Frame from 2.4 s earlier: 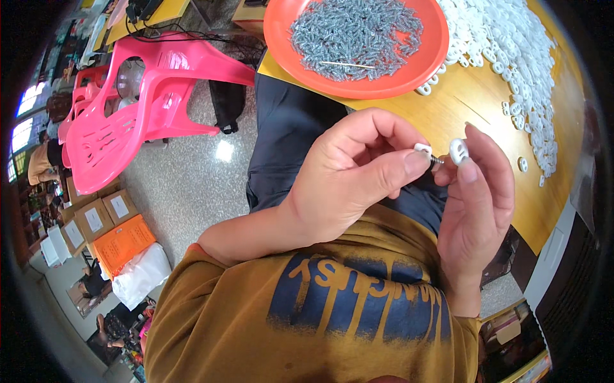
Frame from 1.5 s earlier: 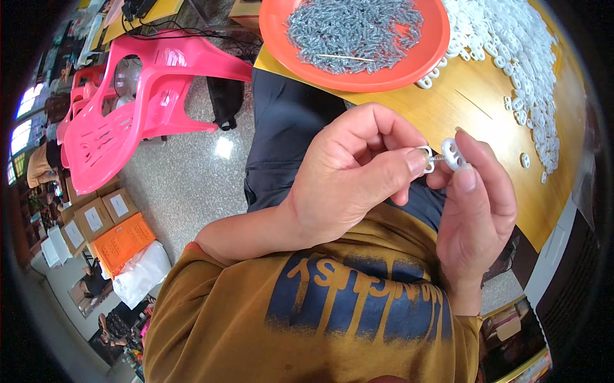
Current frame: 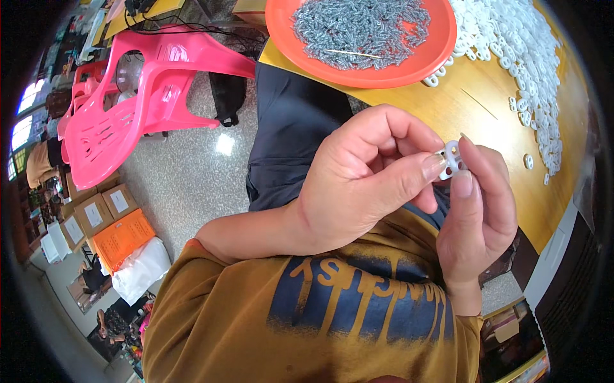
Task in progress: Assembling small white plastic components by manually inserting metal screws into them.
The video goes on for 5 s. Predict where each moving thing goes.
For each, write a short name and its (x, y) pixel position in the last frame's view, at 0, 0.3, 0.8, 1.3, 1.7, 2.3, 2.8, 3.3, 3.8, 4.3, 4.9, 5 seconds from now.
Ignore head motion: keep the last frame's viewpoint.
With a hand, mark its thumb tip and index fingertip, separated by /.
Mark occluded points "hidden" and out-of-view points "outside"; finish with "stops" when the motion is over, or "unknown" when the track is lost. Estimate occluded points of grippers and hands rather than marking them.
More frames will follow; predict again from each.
white plastic two-hole insert: (443, 165) (448, 177) (451, 196) (454, 199) (457, 201) (460, 199) (460, 201) (464, 192) (463, 183) hidden hidden hidden
white oval plastic shell: (454, 157) (454, 167) (455, 187) (455, 193) (459, 196) (462, 194) (462, 197) (466, 189) (466, 181) (462, 175) hidden hidden
left hand: (428, 162)/(431, 142) (433, 174)/(443, 140) (428, 202)/(451, 161) (436, 206)/(452, 172) (437, 209)/(451, 176) (443, 216)/(455, 179) (440, 216)/(445, 189) (442, 207)/(454, 177) (449, 195)/(457, 170) (449, 170)/(454, 153) unknown
right hand: (455, 177)/(463, 145) (439, 195)/(465, 143) (441, 216)/(460, 171) (447, 216)/(457, 177) (457, 218)/(457, 178) (467, 223)/(462, 160) (469, 224)/(463, 172) (481, 215)/(466, 160) (466, 200)/(469, 159) (455, 187)/(469, 148) (525, 188)/(529, 173) (526, 191)/(529, 175)

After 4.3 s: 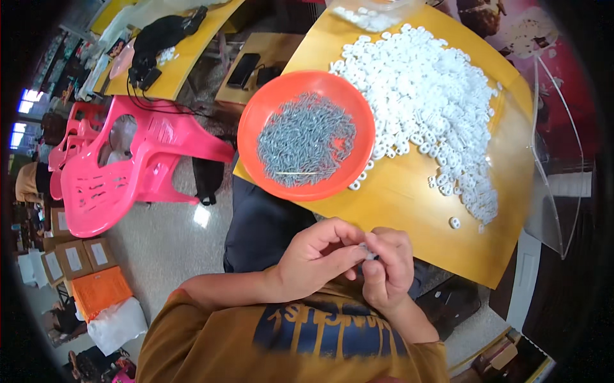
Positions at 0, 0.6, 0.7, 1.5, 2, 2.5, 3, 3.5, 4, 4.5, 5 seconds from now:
left hand: (358, 250)/(364, 237) outside outside (429, 182)/(430, 174) (431, 220)/(435, 209) (358, 265)/(359, 258) (352, 264)/(353, 257) (352, 261)/(351, 256) stops
right hand: (364, 260)/(370, 234) (446, 245)/(447, 232) (447, 246)/(449, 233) (443, 246)/(449, 236) (452, 242)/(454, 228) (360, 143)/(359, 137) (350, 139)/(344, 134) (340, 159)/(330, 151) (354, 166)/(333, 160) (361, 155)/(347, 150) (361, 159)/(348, 151)

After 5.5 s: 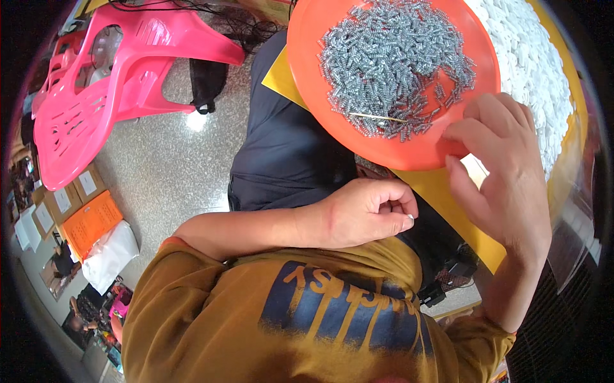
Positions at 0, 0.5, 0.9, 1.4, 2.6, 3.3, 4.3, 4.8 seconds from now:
white plastic two-hole insert: (411, 217) (416, 221) (423, 224) (447, 244) (454, 252) (451, 255) (454, 249) (450, 248)
small metal spring: hidden hidden (454, 216) (453, 239) (466, 251) (459, 250) (457, 250) hidden
left hand: (409, 226)/(410, 221) (413, 226)/(417, 221) (419, 224)/(427, 211) (436, 252)/(442, 239) (447, 253)/(454, 235) (441, 257)/(451, 240) (438, 258)/(455, 238) (435, 256)/(455, 236)
right hand: (471, 155)/(469, 141) (466, 162)/(471, 153) (457, 212)/(466, 214) (454, 239)/(462, 240) (474, 253)/(467, 244) (469, 254)/(462, 245) (463, 254)/(458, 247) (464, 253)/(458, 245)

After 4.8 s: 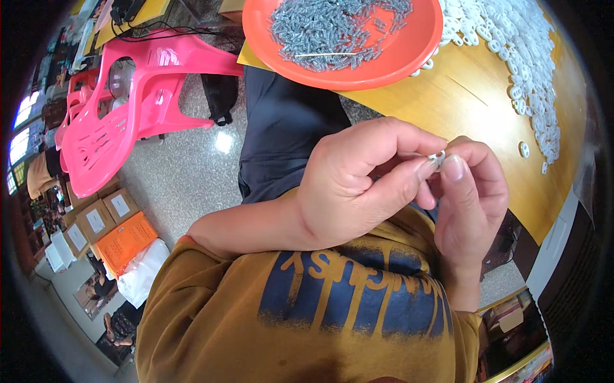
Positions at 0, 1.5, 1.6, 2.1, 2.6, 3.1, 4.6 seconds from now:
white plastic two-hole insert: (436, 161) (428, 159) (429, 160) (447, 163) (467, 166) (459, 161) (452, 167)
small metal spring: hidden (440, 161) (440, 162) (459, 166) (481, 169) (471, 162) (463, 167)
white oval plastic shell: (524, 149) (524, 149) (528, 142) (521, 157) (493, 162) (484, 157) (478, 168)
left hand: (421, 174)/(438, 146) (419, 159)/(428, 146) (418, 161)/(429, 148) (432, 162)/(444, 143) (452, 170)/(475, 145) (447, 165)/(465, 139) (443, 171)/(456, 151)
right hand: (457, 163)/(449, 159) (528, 158)/(534, 149) (527, 155)/(534, 145) (521, 160)/(524, 138) (509, 167)/(488, 133) (507, 171)/(485, 136) (487, 166)/(477, 142)

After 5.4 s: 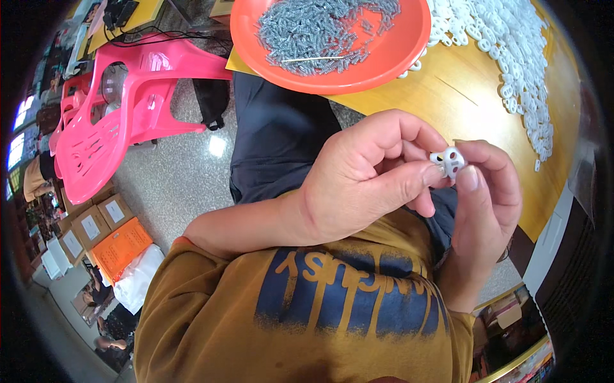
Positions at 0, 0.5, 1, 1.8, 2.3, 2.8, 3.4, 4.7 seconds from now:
white plastic two-hole insert: (439, 163) (440, 172) (445, 184) (441, 206) (433, 263) (419, 297) (419, 314) (416, 315)
white oval plastic shell: (453, 162) (453, 168) (456, 177) (453, 201) (444, 255) (429, 292) (428, 308) (420, 313)
left hand: (428, 171)/(438, 144) (426, 184)/(447, 148) (429, 196)/(453, 149) (425, 216)/(452, 173) (414, 271)/(447, 222) (400, 302)/(440, 260) (398, 319)/(434, 290) (399, 315)/(421, 303)
right hand: (465, 172)/(464, 143) (460, 183)/(459, 153) (453, 199)/(461, 159) (439, 224)/(463, 182) (425, 278)/(456, 246) (408, 313)/(436, 289) (409, 323)/(434, 295) (425, 332)/(426, 303)

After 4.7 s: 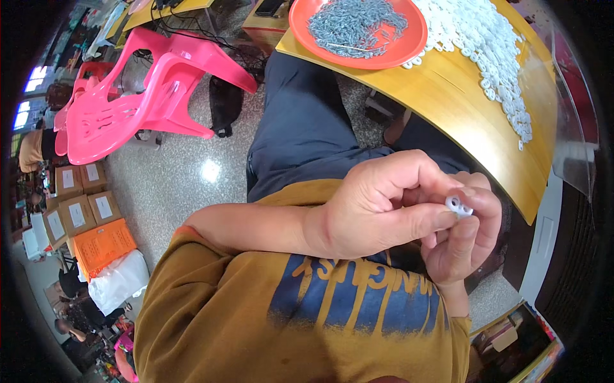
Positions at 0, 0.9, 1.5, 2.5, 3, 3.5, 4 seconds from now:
white oval plastic shell: (460, 206) (442, 25) hidden hidden hidden hidden hidden
white plastic two-hole insert: hidden hidden hidden (483, 65) (469, 96) (452, 107) (435, 116)
left hand: (439, 222)/(457, 193) (434, 18)/(435, 19) (472, 21)/(476, 23) (476, 65)/(482, 63) (461, 87)/(465, 76) (440, 94)/(445, 99) (424, 103)/(434, 112)
right hand: (470, 226)/(462, 189) (478, 125)/(480, 111) (460, 133)/(465, 114) (451, 133)/(460, 110) (463, 109)/(469, 91) (449, 111)/(453, 98) (432, 123)/(434, 105)

